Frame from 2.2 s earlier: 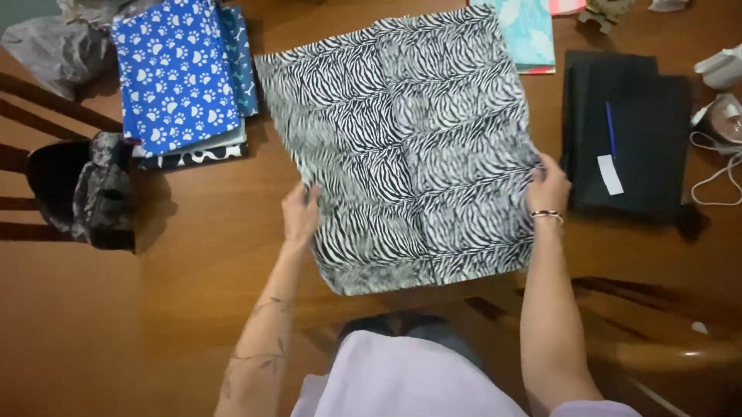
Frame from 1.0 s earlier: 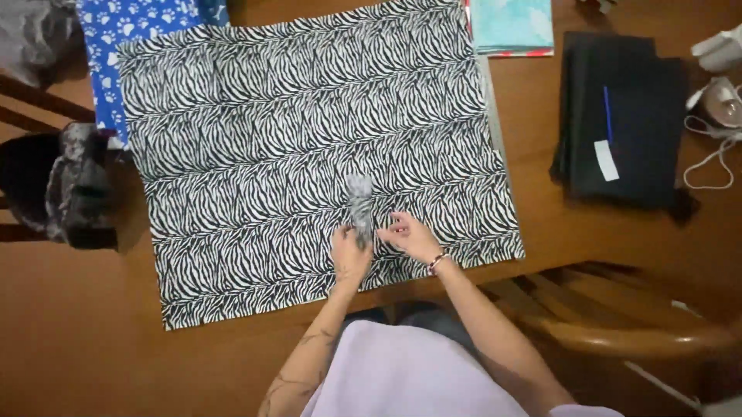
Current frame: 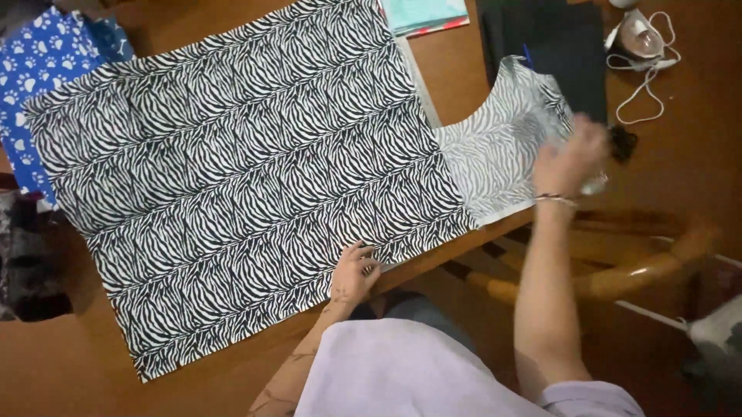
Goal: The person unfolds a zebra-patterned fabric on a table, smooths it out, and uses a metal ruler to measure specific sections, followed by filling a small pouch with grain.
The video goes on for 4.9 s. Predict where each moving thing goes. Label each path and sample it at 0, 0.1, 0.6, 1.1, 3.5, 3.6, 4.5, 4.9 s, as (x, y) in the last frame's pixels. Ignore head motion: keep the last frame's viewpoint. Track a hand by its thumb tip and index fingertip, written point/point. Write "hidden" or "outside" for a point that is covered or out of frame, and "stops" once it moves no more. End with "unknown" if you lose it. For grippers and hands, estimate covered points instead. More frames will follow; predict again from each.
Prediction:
long metal ruler: (422, 87) (422, 87) (422, 87) (422, 87) (502, 372) (514, 362) (354, 115) (355, 123)
left hand: (380, 266)/(380, 265) (376, 256)/(374, 255) (307, 256)/(305, 252) (292, 248)/(289, 246) (385, 270)/(396, 233) (384, 271)/(396, 234) (380, 268)/(385, 228) (376, 268)/(384, 232)
right hand: (557, 142)/(574, 118) (493, 165)/(507, 146) (438, 193)/(443, 189) (487, 225)/(506, 217) outside outside (395, 230)/(406, 222) (427, 232)/(432, 233)

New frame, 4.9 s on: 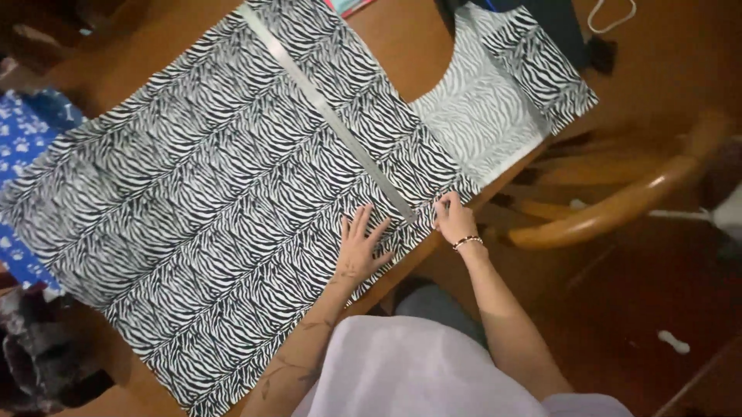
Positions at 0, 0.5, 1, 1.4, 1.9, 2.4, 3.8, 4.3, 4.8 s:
left hand: (395, 255)/(392, 218) (338, 285)/(322, 257) (212, 365)/(173, 370) (203, 378)/(165, 385) stops
right hand: (434, 205)/(439, 205) (427, 226)/(437, 208) (406, 235)/(430, 203) (397, 244)/(430, 206) stops

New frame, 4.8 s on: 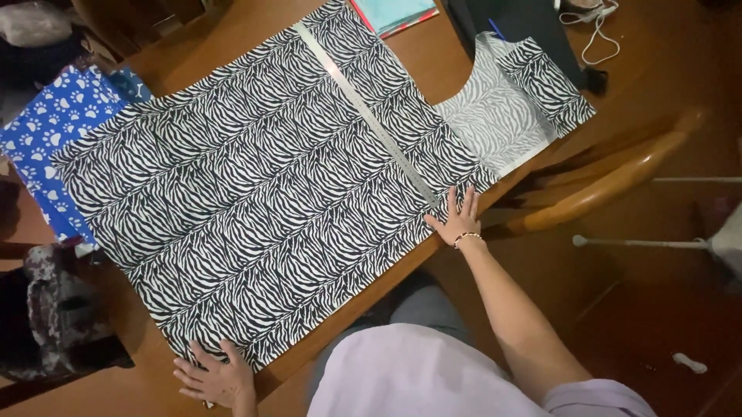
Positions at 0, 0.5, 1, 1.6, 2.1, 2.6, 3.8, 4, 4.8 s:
long metal ruler: (366, 114) (366, 114) (366, 114) (366, 114) (366, 114) (366, 114) (365, 96) (367, 94) (401, 6)
left hand: (222, 341)/(188, 344) (223, 341)/(189, 343) (222, 342)/(189, 343) (222, 341)/(189, 343) (220, 342)/(187, 342) (307, 294)/(277, 283) (390, 238)/(378, 207) (412, 212)/(398, 186) (413, 206)/(402, 180)
right hand: (425, 216)/(456, 185) (425, 215)/(456, 185) (425, 216)/(455, 185) (425, 215)/(455, 185) (423, 214)/(454, 184) (402, 227)/(403, 215) (421, 184)/(428, 173) (426, 180)/(428, 173) (451, 75)/(454, 77)

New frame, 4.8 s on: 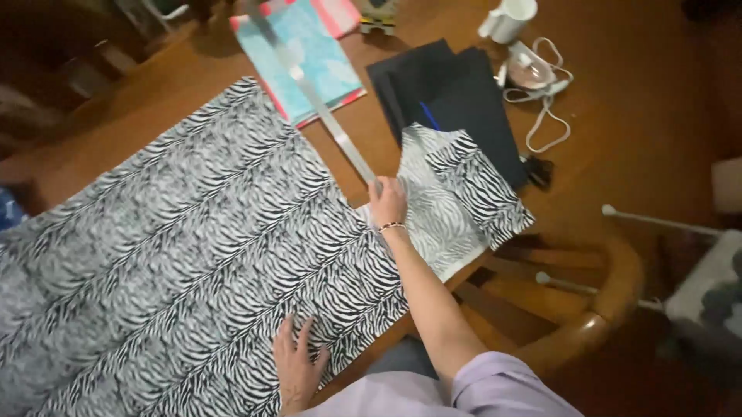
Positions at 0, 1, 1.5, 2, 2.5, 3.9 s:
small white paper strip: hidden (448, 162) (300, 260) outside outside outside
left hand: (325, 345)/(311, 317) (307, 331)/(303, 328) (282, 336)/(257, 315) outside outside outside
right hand: (372, 182)/(376, 181) (447, 177)/(470, 159) (320, 260)/(318, 253) outside outside outside

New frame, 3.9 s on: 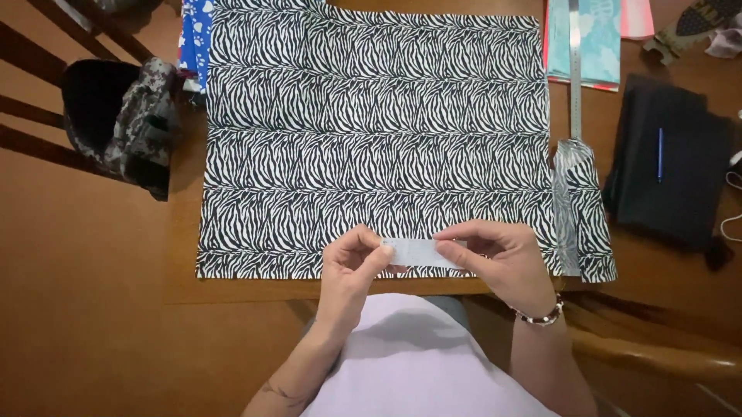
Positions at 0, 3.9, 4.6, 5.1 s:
small white paper strip: (420, 253) (586, 168) (643, 158) (643, 148)
left hand: (396, 248)/(391, 254) (483, 195)/(454, 126) (434, 249)/(411, 207) (429, 240)/(411, 207)
right hand: (439, 247)/(435, 237) (612, 171)/(612, 166) (676, 163)/(667, 155) (675, 152)/(668, 146)

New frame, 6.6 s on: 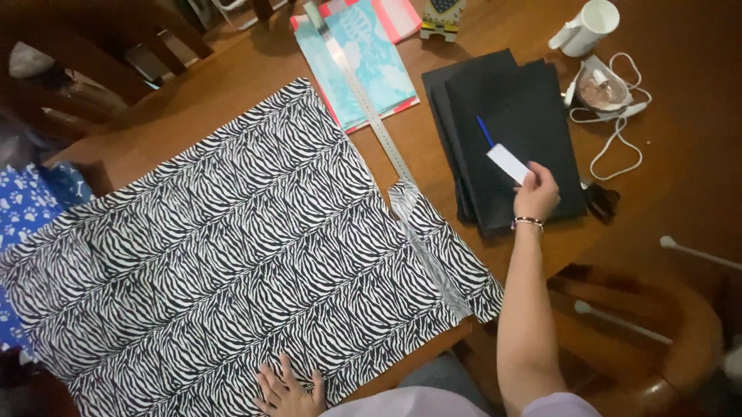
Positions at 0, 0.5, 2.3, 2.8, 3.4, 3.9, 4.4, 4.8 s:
zebra-patterned fabric: (232, 269) (232, 269) (299, 209) (190, 257) (223, 299) (284, 264) (202, 308) (201, 312)
long metal ruler: (362, 101) (360, 101) (291, 98) stops
left hand: (315, 370)/(280, 356) (315, 372)/(278, 357) (168, 404)/(173, 390) outside outside (198, 411)/(164, 392) (320, 320)/(306, 294) (199, 370)/(223, 360)
right hand: (529, 175)/(531, 163) (393, 168)/(398, 154) unknown

